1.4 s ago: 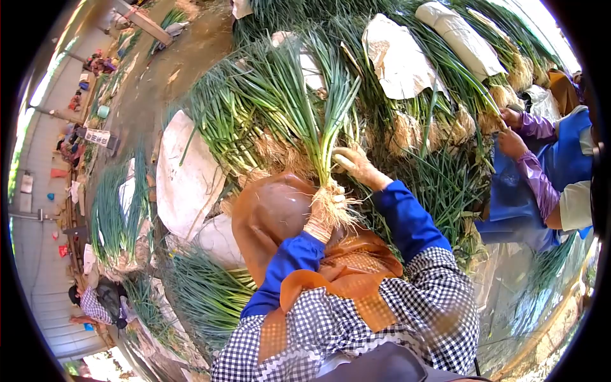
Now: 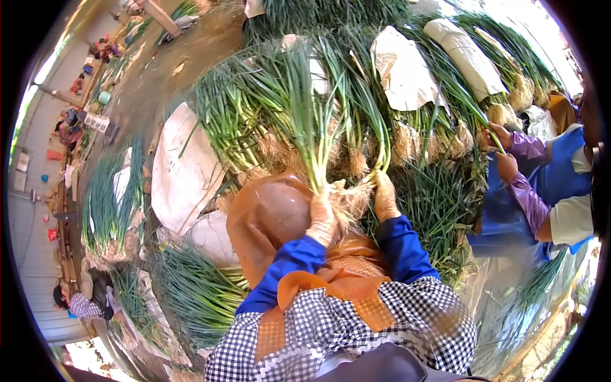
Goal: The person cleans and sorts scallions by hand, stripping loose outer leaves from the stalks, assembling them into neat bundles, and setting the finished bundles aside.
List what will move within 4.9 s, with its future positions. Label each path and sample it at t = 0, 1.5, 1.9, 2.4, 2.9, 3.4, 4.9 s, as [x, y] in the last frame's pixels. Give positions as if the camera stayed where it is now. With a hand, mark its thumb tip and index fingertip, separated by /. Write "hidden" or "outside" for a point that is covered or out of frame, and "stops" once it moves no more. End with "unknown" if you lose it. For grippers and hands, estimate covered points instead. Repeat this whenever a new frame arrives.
bunch of scallions: [317, 143] [335, 148] [341, 138] [293, 145] [314, 149] [315, 150] [307, 147]
left hand: [326, 184]/[332, 184] [357, 198]/[353, 196] [346, 183]/[351, 185] [323, 173]/[328, 168] [355, 192]/[355, 185] [357, 194]/[354, 187] [331, 184]/[340, 179]
right hand: [378, 172]/[371, 175] [381, 114]/[381, 115] [403, 161]/[404, 163] [362, 154]/[358, 156] [354, 149]/[361, 154] [354, 150]/[366, 149] [355, 225]/[358, 226]

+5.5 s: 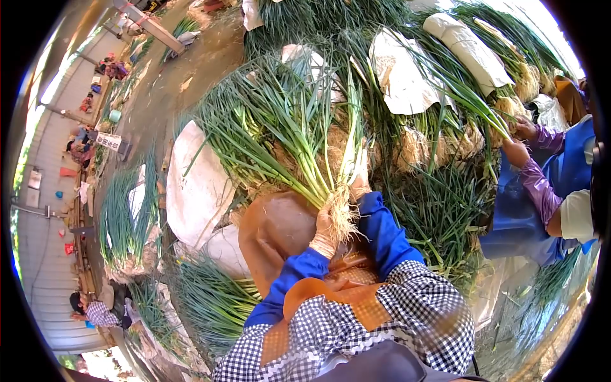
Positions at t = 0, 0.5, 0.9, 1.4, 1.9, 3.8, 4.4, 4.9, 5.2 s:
left hand: [333, 197]/[342, 189] [332, 194]/[339, 189] [332, 192]/[343, 186] [337, 198]/[341, 191] [337, 207]/[344, 197] [360, 213]/[357, 200] [357, 208]/[356, 199] [353, 210]/[355, 201] [351, 205]/[347, 194]
right hand: [355, 161]/[344, 155] [345, 173]/[345, 174] [390, 216]/[391, 213] [386, 176]/[383, 179] [370, 157]/[366, 162] [376, 202]/[375, 209] [371, 179]/[384, 173] [350, 210]/[353, 209] [388, 225]/[397, 223]

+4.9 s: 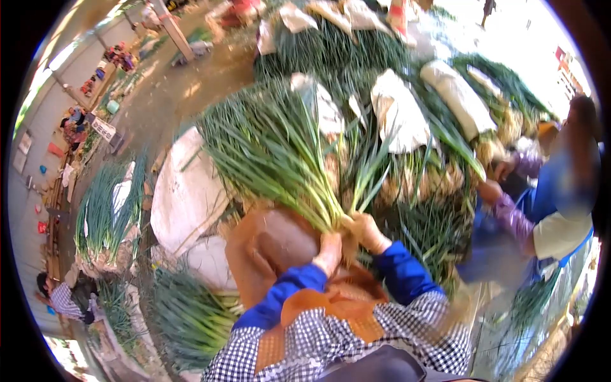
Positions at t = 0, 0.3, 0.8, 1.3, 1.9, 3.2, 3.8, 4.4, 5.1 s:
left hand: [345, 231]/[346, 222] [344, 225]/[341, 214] [347, 228]/[344, 219] [347, 226]/[345, 219] [340, 221]/[343, 214] [337, 220]/[341, 215] [340, 221]/[342, 215] [345, 223]/[343, 218] [346, 225]/[345, 217]
right hand: [343, 229]/[345, 228] [375, 247]/[383, 247] [359, 191]/[354, 196] [355, 201]/[350, 211] [372, 205]/[369, 213] [357, 187]/[349, 186] [380, 263]/[387, 263] [367, 232]/[363, 228] [372, 209]/[363, 214]

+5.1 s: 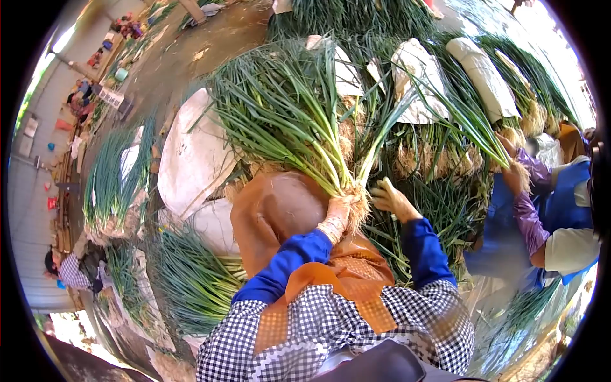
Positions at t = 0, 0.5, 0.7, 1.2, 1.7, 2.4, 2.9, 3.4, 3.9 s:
bunch of scallions: [320, 148] [304, 147] [306, 157] [240, 195] [142, 162] [180, 199] [198, 195] [210, 190] [199, 195]
left hand: [358, 196]/[358, 187] [326, 215]/[327, 205] [312, 236]/[315, 224] [195, 236]/[205, 225] [44, 158]/[54, 120] [85, 179]/[91, 168] [110, 158]/[126, 136] [114, 155]/[131, 134] [107, 159]/[126, 136]
right hand: [387, 182]/[377, 185] [331, 159]/[335, 150] [294, 163]/[285, 156] [273, 170]/[254, 167] [355, 138]/[346, 135] [359, 144]/[359, 140] [210, 114]/[211, 122] [212, 153]/[203, 137] [325, 168]/[326, 155]

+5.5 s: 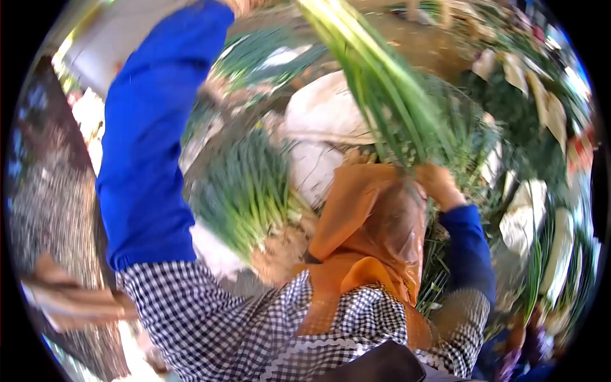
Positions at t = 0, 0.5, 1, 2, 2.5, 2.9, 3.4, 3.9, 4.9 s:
bunch of scallions: hidden [210, 98] [244, 199] [251, 213] [263, 207] hidden hidden hidden hidden
bunch of scallions: hidden hidden hidden hidden hidden hidden [473, 161] [485, 179] [468, 194]

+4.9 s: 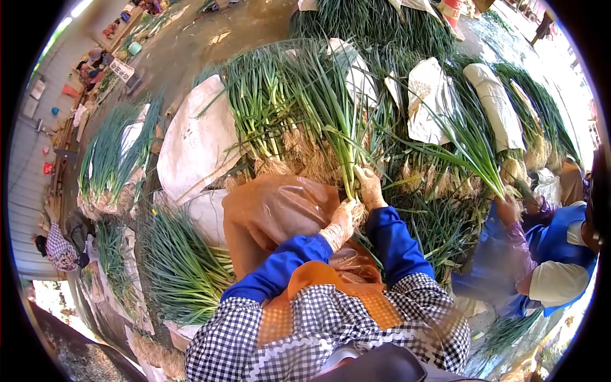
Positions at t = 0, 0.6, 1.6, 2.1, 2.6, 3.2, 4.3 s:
bunch of scallions: [344, 143] [347, 130] [336, 141] [344, 140] [345, 144] [319, 125] [321, 147]
left hand: [355, 199]/[357, 198] [350, 194]/[347, 188] [342, 190]/[342, 187] [345, 194]/[342, 187] [344, 196]/[345, 192] [308, 182]/[322, 174] [338, 199]/[344, 197]
right hand: [357, 167]/[353, 175] [345, 151]/[357, 153] [407, 229]/[402, 233] [339, 163]/[349, 167] [381, 205]/[381, 210] [396, 146]/[399, 144] [382, 218]/[384, 219]

